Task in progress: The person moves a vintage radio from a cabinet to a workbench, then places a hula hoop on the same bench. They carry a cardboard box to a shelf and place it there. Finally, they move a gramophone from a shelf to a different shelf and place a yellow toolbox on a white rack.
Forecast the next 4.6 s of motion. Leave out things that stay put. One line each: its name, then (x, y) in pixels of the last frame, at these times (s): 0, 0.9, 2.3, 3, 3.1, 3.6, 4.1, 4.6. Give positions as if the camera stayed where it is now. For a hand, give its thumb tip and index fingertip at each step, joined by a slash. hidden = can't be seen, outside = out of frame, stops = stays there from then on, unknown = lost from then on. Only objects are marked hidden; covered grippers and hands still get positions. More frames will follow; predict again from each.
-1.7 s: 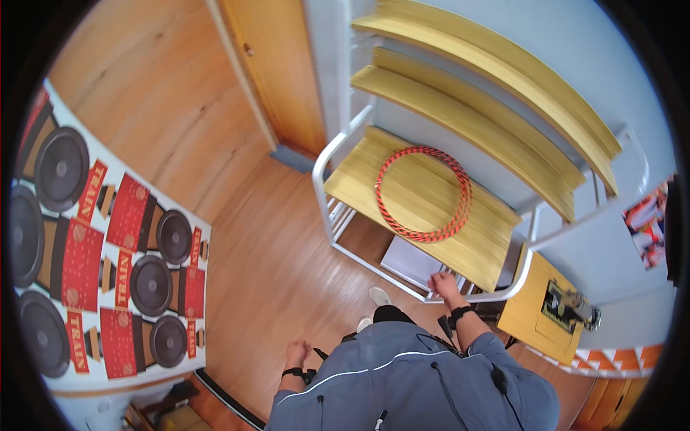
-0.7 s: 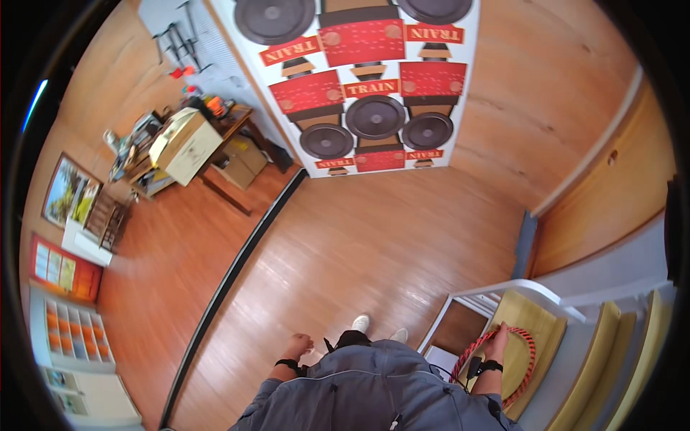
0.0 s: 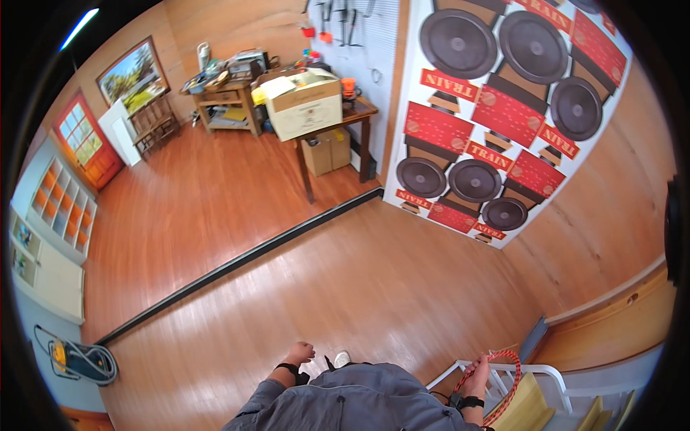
red and black coiled cable hoop: (487, 388) (277, 250) (180, 176) (180, 152) (181, 145) (179, 116) (163, 107) (159, 105)
left hand: (311, 346)/(314, 348) (256, 331)/(259, 333) (172, 206)/(173, 208) (166, 176)/(165, 179) (166, 168)/(165, 171) (167, 138)/(166, 141) (156, 123)/(154, 127) (148, 121)/(147, 125)
right hand: (482, 355)/(480, 362) (319, 251)/(325, 252) (198, 161)/(204, 161) (193, 139)/(197, 140) (196, 132)/(198, 134) (195, 107)/(198, 108) (179, 104)/(181, 104) (181, 101)/(182, 102)

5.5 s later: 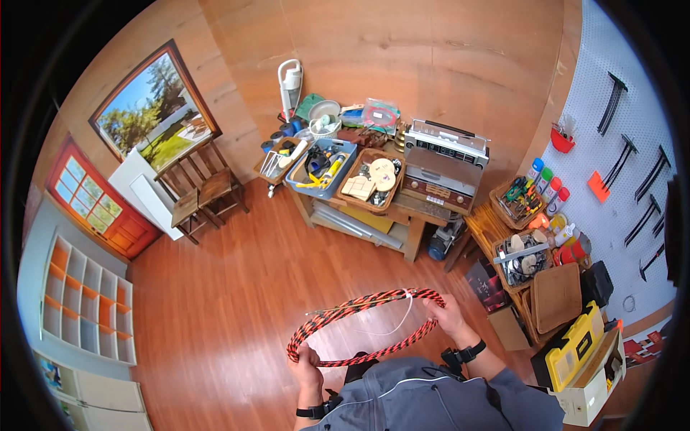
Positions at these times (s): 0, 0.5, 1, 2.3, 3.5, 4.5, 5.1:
red and black coiled cable hoop: (367, 328) (352, 247) (369, 178) (434, 101) (435, 110) stops
left hand: (303, 343)/(303, 356) (296, 244)/(291, 255) (314, 197)/(314, 188) (326, 178)/(327, 179) (329, 176)/(331, 177) (354, 185)/(357, 187) (392, 208)/(394, 212)
right hand: (425, 302)/(428, 312) (406, 229)/(410, 243) (419, 161)/(421, 173) (458, 95)/(459, 100) (450, 107)/(458, 103) (421, 278)/(424, 288) (409, 358)/(400, 360)

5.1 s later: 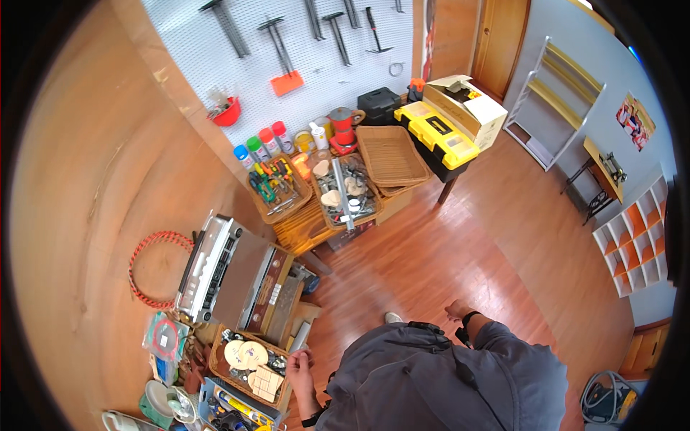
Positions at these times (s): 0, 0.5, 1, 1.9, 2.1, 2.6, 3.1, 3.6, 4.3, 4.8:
cream cardboard whisky box: (466, 109) (466, 109) (466, 109) (466, 109) (466, 109) (466, 109) (466, 109) (462, 115) (469, 112) (517, 108)
left hand: (302, 354)/(306, 352) (345, 311)/(347, 309) (404, 256)/(406, 256) (474, 156)/(475, 156) (465, 145)/(467, 145) (463, 117)/(464, 118) (448, 99)/(447, 101) (427, 90)/(416, 90) (439, 91)/(431, 90) (493, 86)/(485, 82)
right hand: (445, 309)/(447, 316) (456, 288)/(455, 296) (487, 333)/(486, 334) (531, 249)/(527, 252) (527, 223)/(524, 226) (507, 158)/(505, 162) (495, 151)/(489, 163) (491, 149)/(483, 162) (497, 145)/(484, 152) (535, 139)/(524, 136)

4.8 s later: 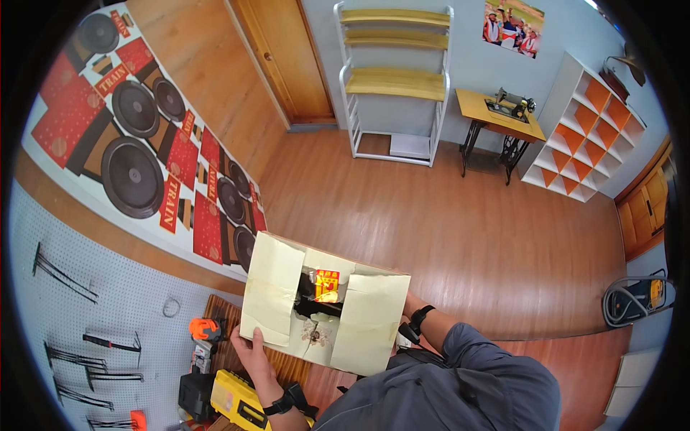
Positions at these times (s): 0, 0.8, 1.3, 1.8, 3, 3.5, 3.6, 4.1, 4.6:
cream cardboard whisky box: (323, 304) (410, 242) (418, 215) (443, 236) (498, 253) (491, 247) (496, 239) (553, 210) (575, 180)
left hand: (257, 330)/(244, 324) (337, 252)/(324, 236) (333, 221)/(326, 208) (364, 220)/(366, 201) (425, 239)/(426, 210) (422, 233)/(422, 209) (431, 227)/(430, 205) (505, 200)/(505, 184) (542, 161)/(541, 146)
right hand: (393, 271)/(373, 281) (472, 246)/(455, 244) (480, 251)/(467, 246) (487, 291)/(479, 283) (514, 313)/(512, 302) (511, 307)/(508, 297) (517, 298)/(512, 289) (567, 257)/(561, 249) (585, 221)/(581, 215)

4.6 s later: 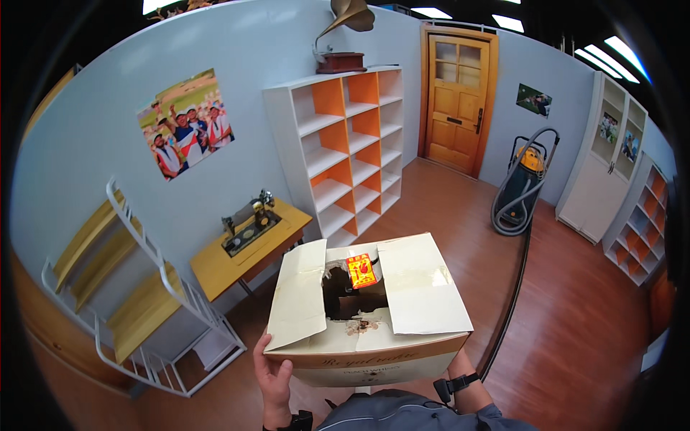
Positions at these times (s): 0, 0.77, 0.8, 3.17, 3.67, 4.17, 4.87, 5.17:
cream cardboard whisky box: (367, 308) (346, 219) (344, 215) (299, 68) (319, 70) (305, 69) (294, 68) (294, 66)
left hand: (290, 365)/(269, 338) (291, 247)/(272, 227) (290, 243)/(272, 224) unknown
right hand: (430, 299)/(417, 296) (405, 229)/(396, 228) (400, 224)/(392, 224) (331, 64)/(325, 67) (337, 71)/(337, 69) (332, 72)/(330, 73) (325, 76)/(328, 74) (325, 77)/(328, 74)

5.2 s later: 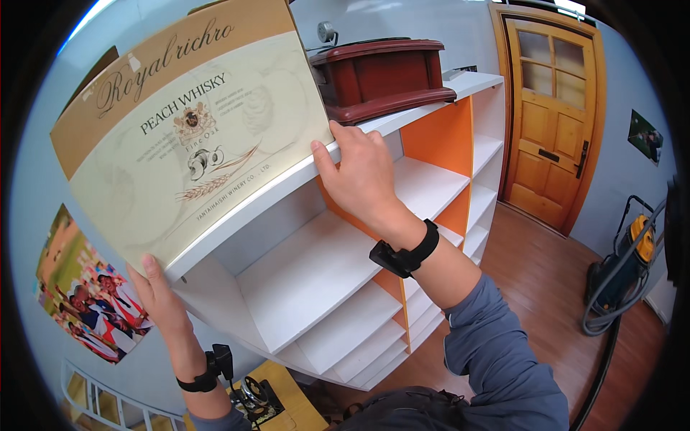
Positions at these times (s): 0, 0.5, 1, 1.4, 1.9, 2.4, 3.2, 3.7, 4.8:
left hand: (145, 257)/(138, 241) (150, 257)/(141, 240) (153, 257)/(146, 242) (154, 262)/(149, 249) (272, 411)/(269, 406) outside (410, 300)/(396, 282) (404, 131)/(375, 101) (372, 74)/(338, 64)
right hand: (319, 149)/(335, 128) (317, 173)/(324, 135) (322, 180)/(327, 138) (370, 255)/(366, 218) (487, 403)/(493, 406) (492, 390)/(494, 394) (498, 222)/(490, 219) (467, 99)/(464, 87) (433, 76)/(425, 71)

